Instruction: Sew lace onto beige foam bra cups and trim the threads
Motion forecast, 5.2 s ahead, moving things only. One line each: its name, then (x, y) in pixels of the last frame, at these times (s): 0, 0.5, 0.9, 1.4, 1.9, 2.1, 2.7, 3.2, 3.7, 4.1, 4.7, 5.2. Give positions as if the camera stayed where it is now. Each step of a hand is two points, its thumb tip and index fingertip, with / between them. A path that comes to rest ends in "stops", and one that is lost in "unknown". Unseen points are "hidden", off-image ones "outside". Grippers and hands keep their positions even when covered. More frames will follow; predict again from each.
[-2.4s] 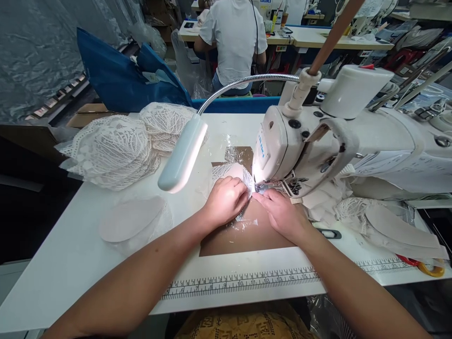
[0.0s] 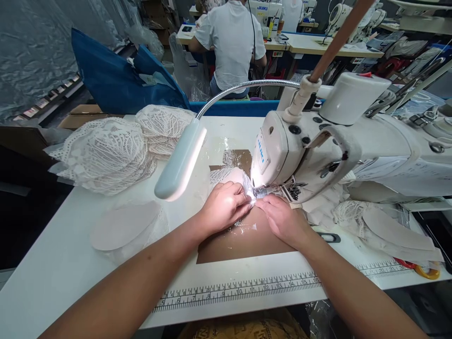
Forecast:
beige foam bra cup with lace: (232, 184) (232, 184) (231, 184) (230, 183) (226, 181) (221, 180) (217, 211) (220, 221) (218, 226) (211, 210) (208, 173) (208, 173)
beige foam bra cup with lace: (126, 229) (126, 229) (126, 229) (126, 229) (126, 229) (126, 229) (126, 229) (126, 229) (126, 229) (126, 229) (121, 236) (232, 275)
left hand: (251, 204)/(248, 203) (250, 204)/(248, 202) (252, 209)/(248, 210) (250, 209)/(254, 206) (245, 200)/(247, 193) (243, 198)/(243, 189) (228, 189)/(228, 183) (234, 193)/(238, 186) (235, 199)/(242, 189) (222, 186)/(223, 174) (138, 204)/(124, 200) (235, 260)/(240, 238)
right hand: (270, 211)/(254, 205) (269, 208)/(254, 202) (265, 210)/(251, 202) (267, 209)/(254, 203) (265, 208)/(252, 202) (266, 209)/(252, 203) (266, 211)/(253, 205) (260, 216)/(250, 209) (261, 216)/(250, 211) (262, 215)/(251, 211) (263, 220)/(253, 217) (269, 223)/(260, 223)

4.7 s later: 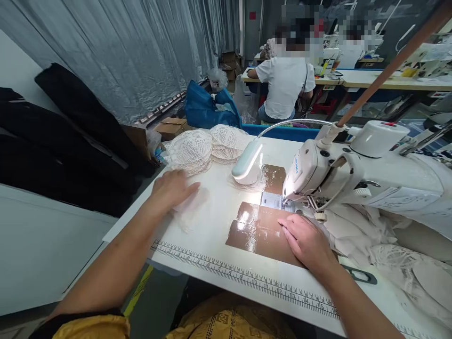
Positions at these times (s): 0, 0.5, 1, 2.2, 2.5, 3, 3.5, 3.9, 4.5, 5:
beige foam bra cup with lace: (186, 202) (254, 256) (267, 235) (262, 227) (265, 220) (264, 221) (264, 219) (263, 217) (263, 215) (264, 212)
left hand: (201, 185)/(192, 180) (259, 243)/(265, 231) (268, 211)/(273, 203) (273, 217)/(281, 205) (273, 218)/(281, 214) (275, 222)/(280, 218) (276, 220)/(282, 215) (278, 216)/(281, 211) (275, 217)/(284, 214) (274, 214)/(283, 211)
right hand: (287, 227)/(278, 222) (292, 227)/(284, 227) (285, 232)/(286, 240) (286, 221)/(282, 215) (296, 219)/(286, 212) (296, 223)/(283, 214) (297, 226)/(282, 216) (296, 223)/(282, 211) stops

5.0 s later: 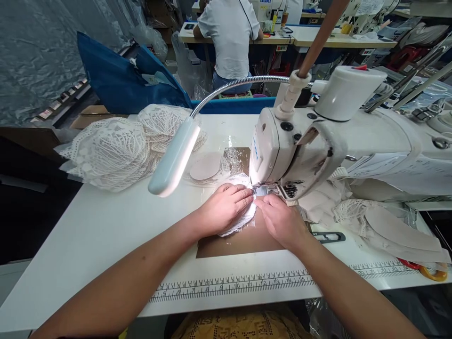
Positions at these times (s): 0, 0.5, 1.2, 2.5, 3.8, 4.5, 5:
beige foam bra cup with lace: (235, 207) (234, 196) (232, 191) (233, 190) (230, 188) (232, 185) (230, 183)
left hand: (245, 207)/(254, 199) (247, 204)/(252, 191) (241, 216)/(242, 206) (245, 220)/(254, 208) (245, 221)/(253, 216) (248, 211)/(254, 203) (248, 208)/(254, 201)
right hand: (267, 209)/(253, 201) (265, 207)/(253, 201) (265, 208)/(255, 205) (272, 215)/(255, 209) (268, 221)/(253, 220) (267, 220)/(257, 220) (269, 212)/(256, 208)

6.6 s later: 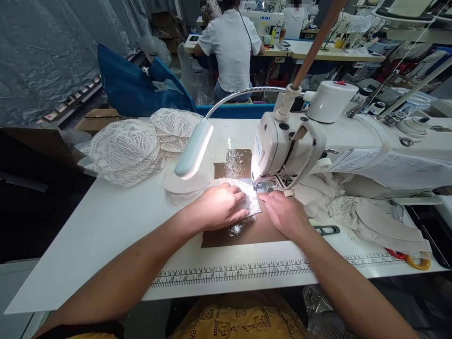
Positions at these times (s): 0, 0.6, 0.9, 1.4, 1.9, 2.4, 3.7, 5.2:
beige foam bra cup with lace: (233, 197) (232, 196) (232, 196) (232, 196) (230, 194) (230, 191) (230, 201) (236, 211)
black thread snips: (325, 230) (325, 230) (325, 230) (325, 230) (325, 230) (325, 230) (310, 233) (264, 218)
left hand: (248, 212)/(244, 199) (250, 202)/(241, 211) (251, 210)/(247, 213) (251, 207)/(250, 210) (250, 212)/(255, 199) (243, 203)/(252, 198) (235, 211)/(241, 217) (237, 188)/(244, 182)
right hand: (269, 203)/(259, 199) (264, 206)/(254, 197) (258, 205)/(255, 208) (259, 210)/(260, 217) (262, 212)/(261, 217) (265, 210)/(257, 208) (326, 240)/(308, 229) (277, 221)/(259, 213)

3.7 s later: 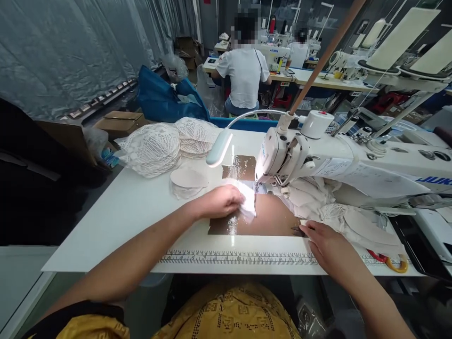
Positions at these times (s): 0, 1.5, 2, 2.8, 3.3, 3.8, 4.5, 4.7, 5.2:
beige foam bra cup with lace: (236, 196) (239, 206) (240, 202) (239, 196) (238, 192) (237, 187) (243, 227) stops
black thread snips: (302, 231) (263, 215) (260, 212) (260, 213) (259, 215) (258, 211) (266, 210) stops
left hand: (239, 204)/(244, 211) (242, 186)/(248, 182) (249, 201)/(255, 196) (244, 196)/(255, 191) (245, 197)/(253, 195) (243, 192)/(252, 186) (237, 232)/(247, 218) (230, 211)/(233, 200) (239, 204)/(242, 193)
right hand: (316, 237)/(300, 228) (274, 219)/(259, 210) (272, 214)/(259, 208) (271, 214)/(257, 205) (272, 215)/(258, 207) (270, 212)/(256, 198) (258, 213)/(253, 200) stops

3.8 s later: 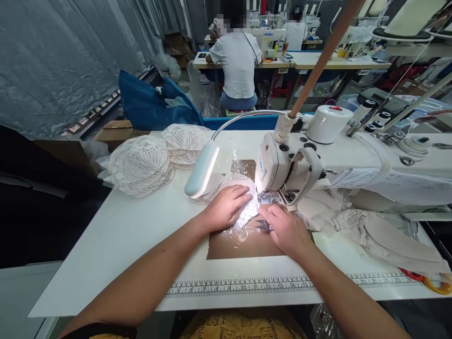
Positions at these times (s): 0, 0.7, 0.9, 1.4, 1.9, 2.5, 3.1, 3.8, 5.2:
beige foam bra cup with lace: (237, 199) (246, 249) (244, 246) (246, 246) (245, 253) (247, 254) (248, 257) (246, 264) (244, 267)
black thread snips: (262, 225) (271, 227) (272, 227) (274, 229) (272, 231) (274, 232) (274, 234) (265, 228) (263, 220)
left hand: (244, 206)/(253, 197) (238, 263)/(249, 244) (228, 238)/(232, 221) (239, 224)/(243, 208) (241, 226)/(235, 229) (238, 235)/(238, 236) (244, 236)/(244, 226) (246, 238)/(247, 239) (227, 225)/(225, 213)
right hand: (277, 225)/(259, 210) (263, 230)/(255, 215) (265, 231)/(256, 213) (266, 233)/(256, 215) (266, 234)/(254, 221) (265, 236)/(254, 222) (268, 239)/(255, 223) (263, 232)/(253, 221) (255, 227)/(252, 215)

